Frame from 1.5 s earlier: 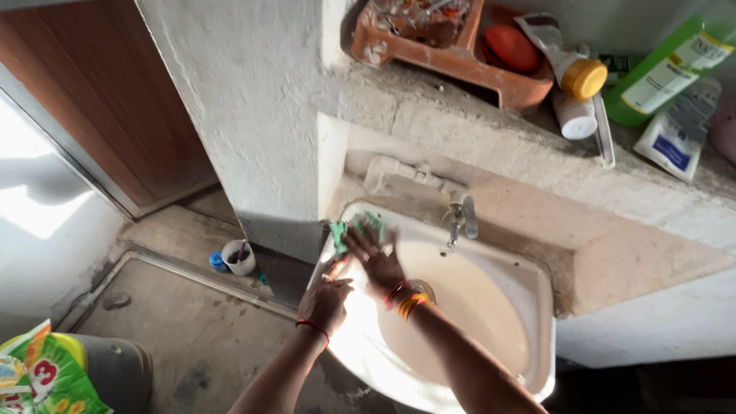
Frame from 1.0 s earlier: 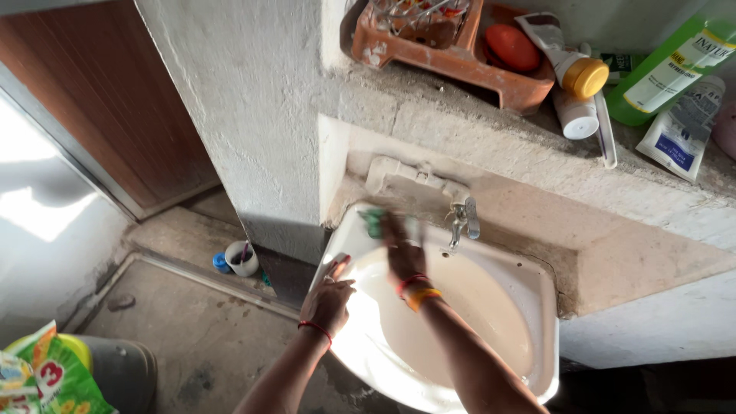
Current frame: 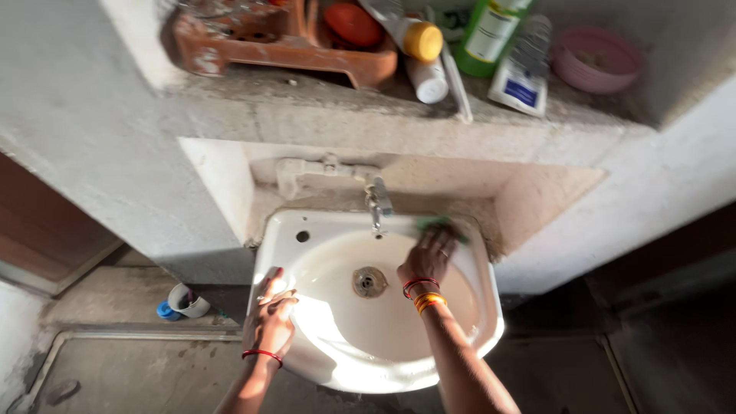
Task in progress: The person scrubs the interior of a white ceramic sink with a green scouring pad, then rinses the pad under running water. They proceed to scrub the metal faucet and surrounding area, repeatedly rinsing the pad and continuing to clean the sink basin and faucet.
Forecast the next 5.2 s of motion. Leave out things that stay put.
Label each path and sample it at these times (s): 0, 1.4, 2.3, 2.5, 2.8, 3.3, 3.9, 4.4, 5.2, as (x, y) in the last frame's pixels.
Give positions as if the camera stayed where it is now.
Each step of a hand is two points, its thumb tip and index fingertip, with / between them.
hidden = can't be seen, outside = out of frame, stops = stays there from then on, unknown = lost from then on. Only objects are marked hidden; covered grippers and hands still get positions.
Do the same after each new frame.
green scouring pad: (439, 228) (461, 232) (458, 236) (465, 237) (459, 238) (456, 244) (426, 238) (337, 233) (401, 231)
left hand: (280, 310)/(295, 303) (279, 310)/(293, 297) (277, 311)/(293, 303) (278, 309)/(293, 303) (280, 311)/(293, 303) (280, 314)/(292, 300) (275, 312)/(290, 300) (281, 311)/(292, 304) (280, 310)/(282, 279)
right hand: (418, 258)/(438, 226) (411, 258)/(449, 229) (418, 268)/(455, 232) (425, 274)/(457, 234) (423, 274)/(447, 235) (425, 280)/(452, 237) (411, 284)/(424, 233) (343, 277)/(344, 230) (400, 273)/(396, 232)

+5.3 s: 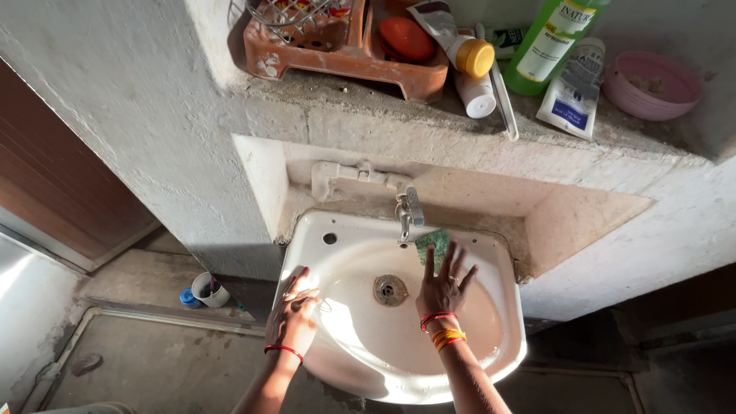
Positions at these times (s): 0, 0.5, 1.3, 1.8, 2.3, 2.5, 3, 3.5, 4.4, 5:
green scouring pad: (431, 247) (382, 261) (418, 266) (362, 268) (387, 274) (342, 281) (343, 284) (337, 268) (446, 278) (404, 330)
left hand: (305, 313)/(316, 302) (306, 309)/(319, 303) (306, 308)/(320, 296) (300, 307)/(307, 263) (298, 302)/(307, 260) (300, 298)/(312, 255) (305, 305)/(319, 263) (304, 309)/(320, 272) stops
right hand: (434, 287)/(434, 246) (390, 262)/(382, 265) (421, 258)/(418, 265) (360, 260)/(358, 266) (360, 288)/(361, 286) (335, 300)/(331, 292) (349, 289)/(342, 281) (353, 268)/(348, 268) (419, 291)/(419, 291) (385, 326)/(393, 322)

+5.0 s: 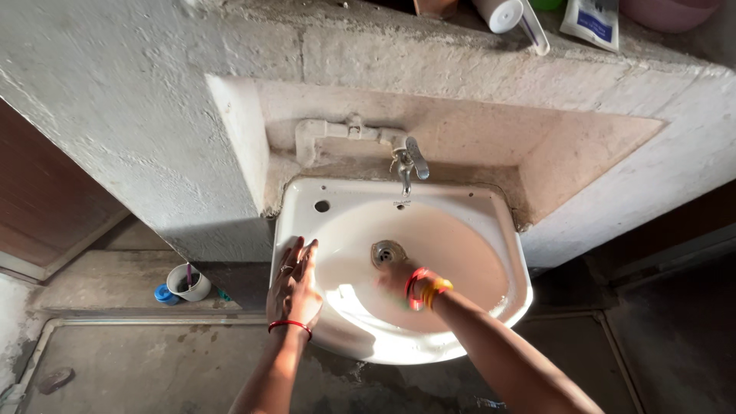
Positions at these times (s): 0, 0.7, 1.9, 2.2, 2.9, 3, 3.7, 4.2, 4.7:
green scouring pad: (403, 294) (447, 245) (475, 224) (475, 224) (474, 204) (476, 218) (428, 198) (314, 194) (312, 218)
left hand: (302, 283)/(312, 240) (304, 280)/(311, 240) (306, 278)/(319, 247) (305, 278)/(318, 249) (302, 284)/(317, 257) (301, 288)/(314, 258) (298, 282)/(312, 255) (298, 284)/(306, 233) (299, 279)/(287, 227)
right hand: (382, 292)/(389, 288) (458, 279)/(455, 274) (469, 247)/(468, 227) (465, 234)/(479, 216) (448, 252)/(468, 206) (457, 253)/(473, 210) (399, 227)/(422, 189) (330, 240)/(309, 199) (320, 252)/(289, 221)

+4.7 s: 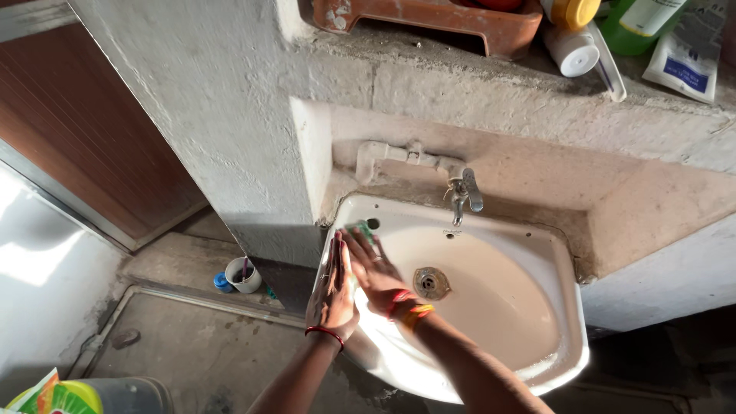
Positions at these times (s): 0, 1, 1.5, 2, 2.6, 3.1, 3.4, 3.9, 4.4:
green scouring pad: (362, 232) (530, 262) (563, 288) (569, 366) (541, 312) (459, 208) (453, 197) (457, 219) (459, 195)
left hand: (341, 288)/(337, 238) (344, 292)/(348, 249) (346, 296)/(354, 253) (340, 284)/(350, 244) (446, 237)/(454, 233) (455, 216)/(469, 211) (425, 199)/(461, 210) (419, 190)/(459, 200) (414, 193)/(456, 202)
right hand: (365, 266)/(340, 232) (511, 285)/(545, 247) (521, 291)/(586, 275) (554, 339)/(546, 358) (575, 302)/(549, 288) (456, 216)/(460, 183) (444, 217)/(454, 186) (457, 221)/(466, 190) (457, 225)/(467, 186)

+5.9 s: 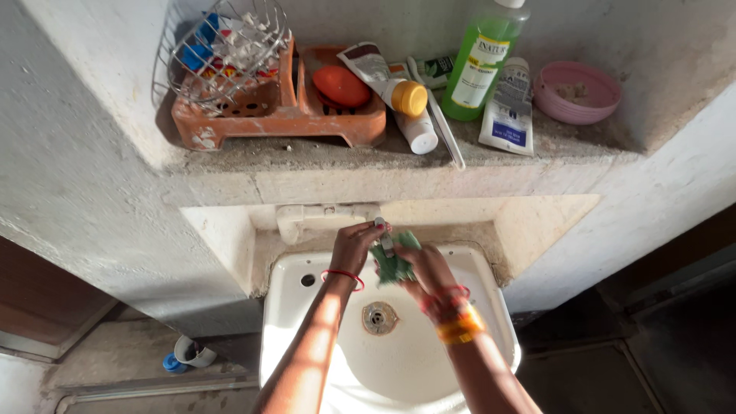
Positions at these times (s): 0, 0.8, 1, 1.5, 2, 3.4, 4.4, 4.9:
green scouring pad: (394, 259) (389, 239) (386, 244) (388, 238) (389, 248) (390, 255) (368, 226) (371, 230)
right hand: (396, 239)/(385, 240) (388, 229)/(381, 242) (388, 220)/(389, 236) (383, 229)/(379, 241) (382, 231)/(379, 245) (384, 241)/(391, 261) (385, 257)/(376, 221) (385, 252)/(376, 222)

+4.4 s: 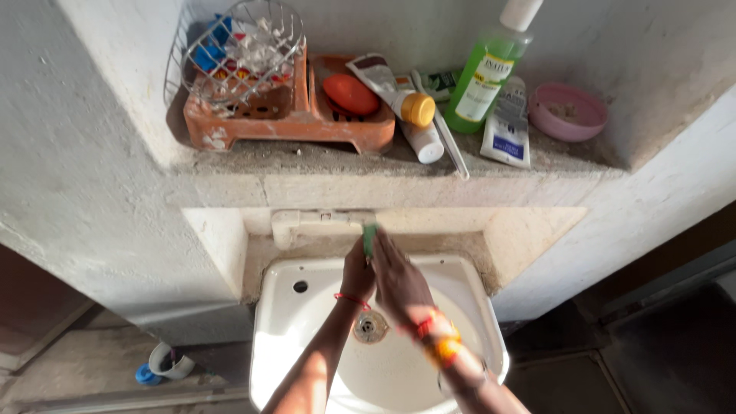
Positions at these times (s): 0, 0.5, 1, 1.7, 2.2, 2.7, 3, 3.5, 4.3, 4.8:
green scouring pad: (369, 239) (373, 244) (381, 248) (382, 256) (386, 251) (367, 254) (374, 256) (375, 251) (372, 256) (374, 234)
left hand: (381, 250)/(379, 235) (380, 252)/(380, 236) (378, 265)/(375, 233) (370, 287)/(366, 242) (375, 303)/(379, 260) (360, 258)/(372, 253) (360, 253)/(373, 244) (363, 252)/(368, 237) (358, 244)/(371, 234) (378, 243)/(385, 236)
right hand: (385, 271)/(378, 234) (385, 266)/(377, 236) (387, 232)/(379, 230) (389, 284)/(381, 240) (385, 304)/(382, 267) (383, 267)/(373, 250) (387, 280)/(384, 242) (397, 278)/(395, 241) (392, 275)/(385, 252) (389, 270)/(386, 256)

